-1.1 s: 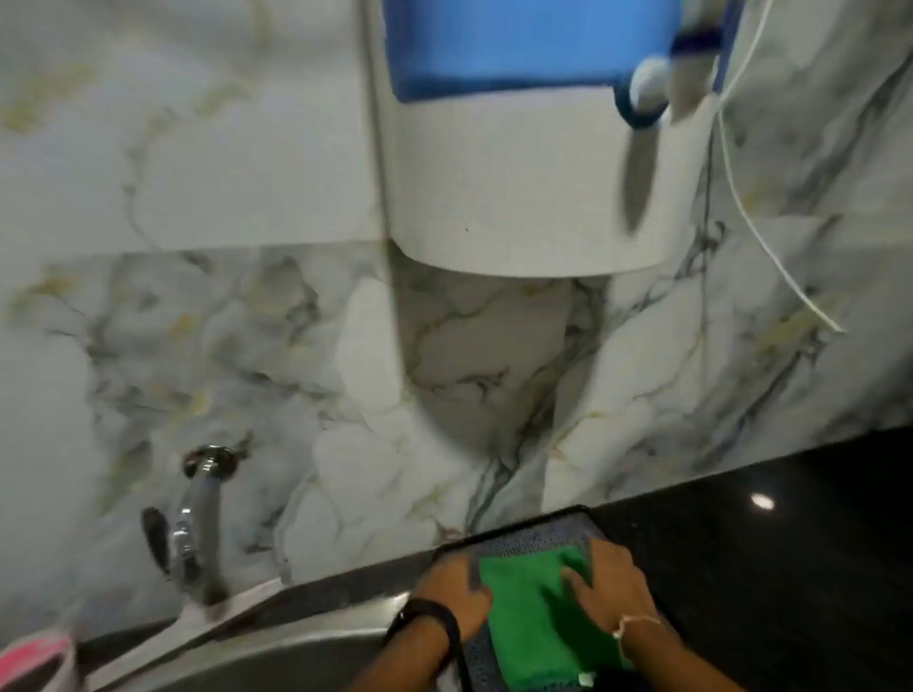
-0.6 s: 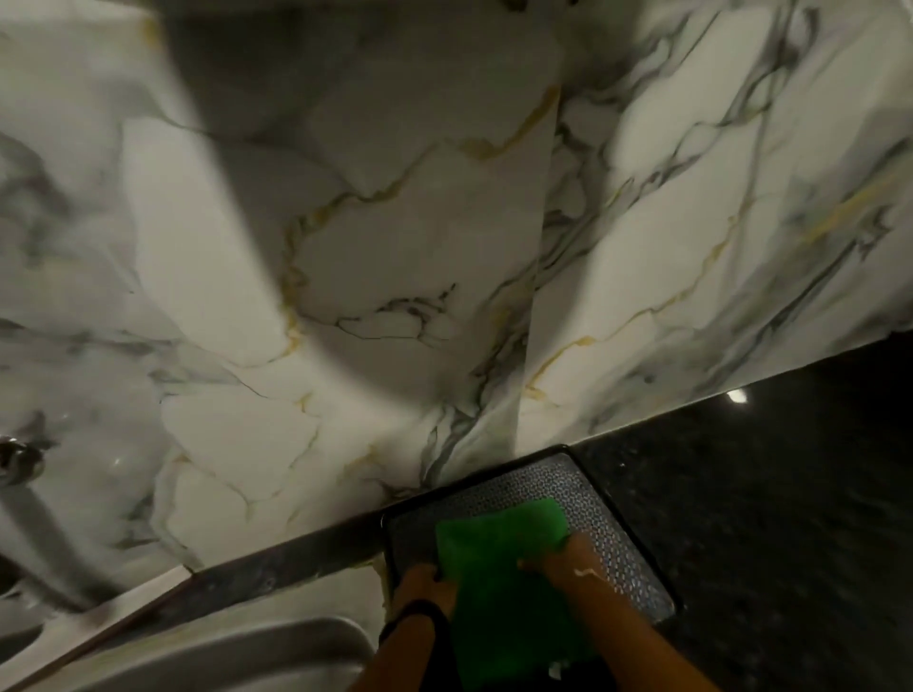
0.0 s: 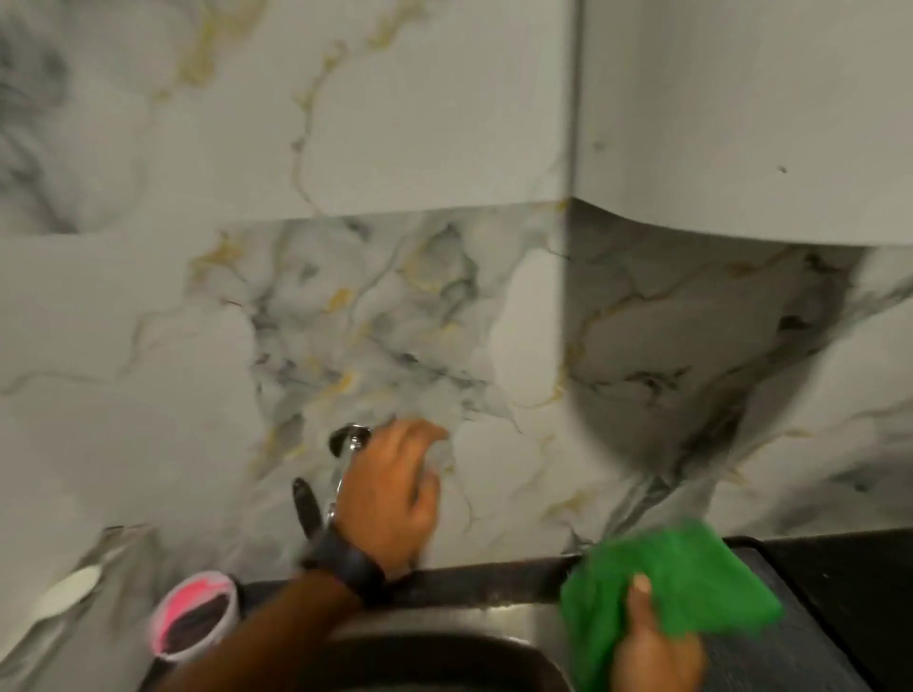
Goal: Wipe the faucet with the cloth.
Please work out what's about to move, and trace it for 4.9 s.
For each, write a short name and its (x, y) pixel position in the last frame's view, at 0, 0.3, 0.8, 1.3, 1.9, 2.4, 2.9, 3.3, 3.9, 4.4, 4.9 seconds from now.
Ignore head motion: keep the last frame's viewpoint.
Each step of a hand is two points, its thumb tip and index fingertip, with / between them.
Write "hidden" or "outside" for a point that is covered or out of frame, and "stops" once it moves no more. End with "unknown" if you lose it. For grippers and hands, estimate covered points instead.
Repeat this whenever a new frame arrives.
green cloth: (659, 592) (333, 442) (326, 488) (339, 444) (357, 458) (314, 531) (317, 541) (335, 487) (353, 542) (318, 540) (314, 488)
left hand: (433, 469)/(446, 435) (304, 335)/(331, 284) stops
right hand: (593, 568)/(606, 563) (341, 485)/(331, 437) (352, 470)/(318, 475) (313, 473)/(317, 466) (353, 446)/(347, 443) (343, 496)/(323, 503) (350, 491)/(333, 497) (311, 507)/(310, 468) (353, 573)/(370, 601) (357, 506)/(321, 505) (309, 538)/(321, 539)

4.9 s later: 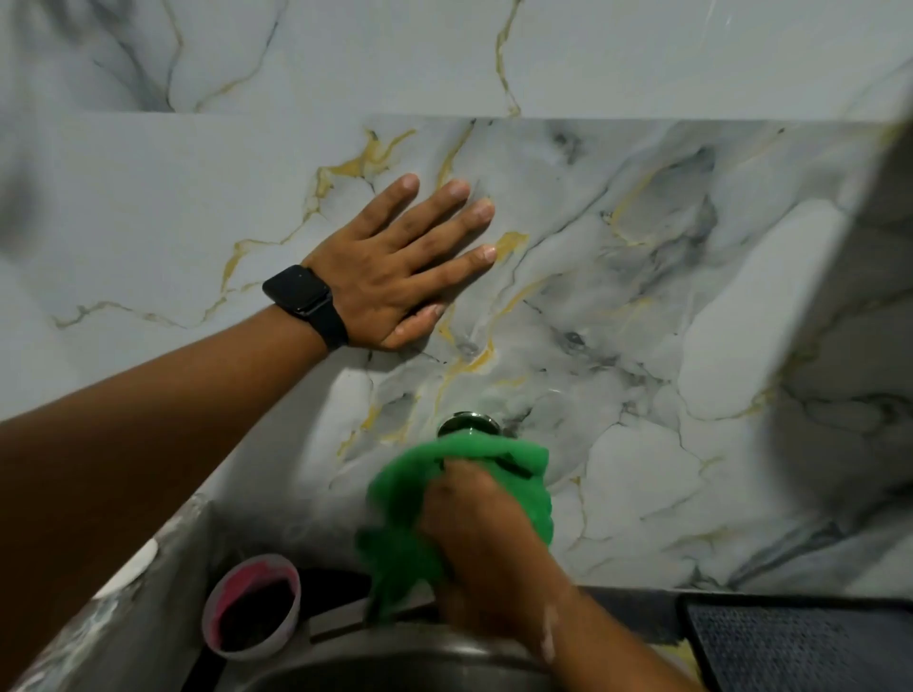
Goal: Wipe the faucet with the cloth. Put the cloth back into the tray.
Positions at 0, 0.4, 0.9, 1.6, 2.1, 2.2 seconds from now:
green cloth: (435, 492) (428, 495) (424, 547) outside outside outside
left hand: (447, 289)/(493, 224) (448, 290)/(494, 226) (446, 289)/(492, 226) (519, 461)/(531, 465) outside outside
right hand: (434, 560)/(443, 560) (432, 523)/(423, 508) (428, 634)/(439, 611) outside outside outside

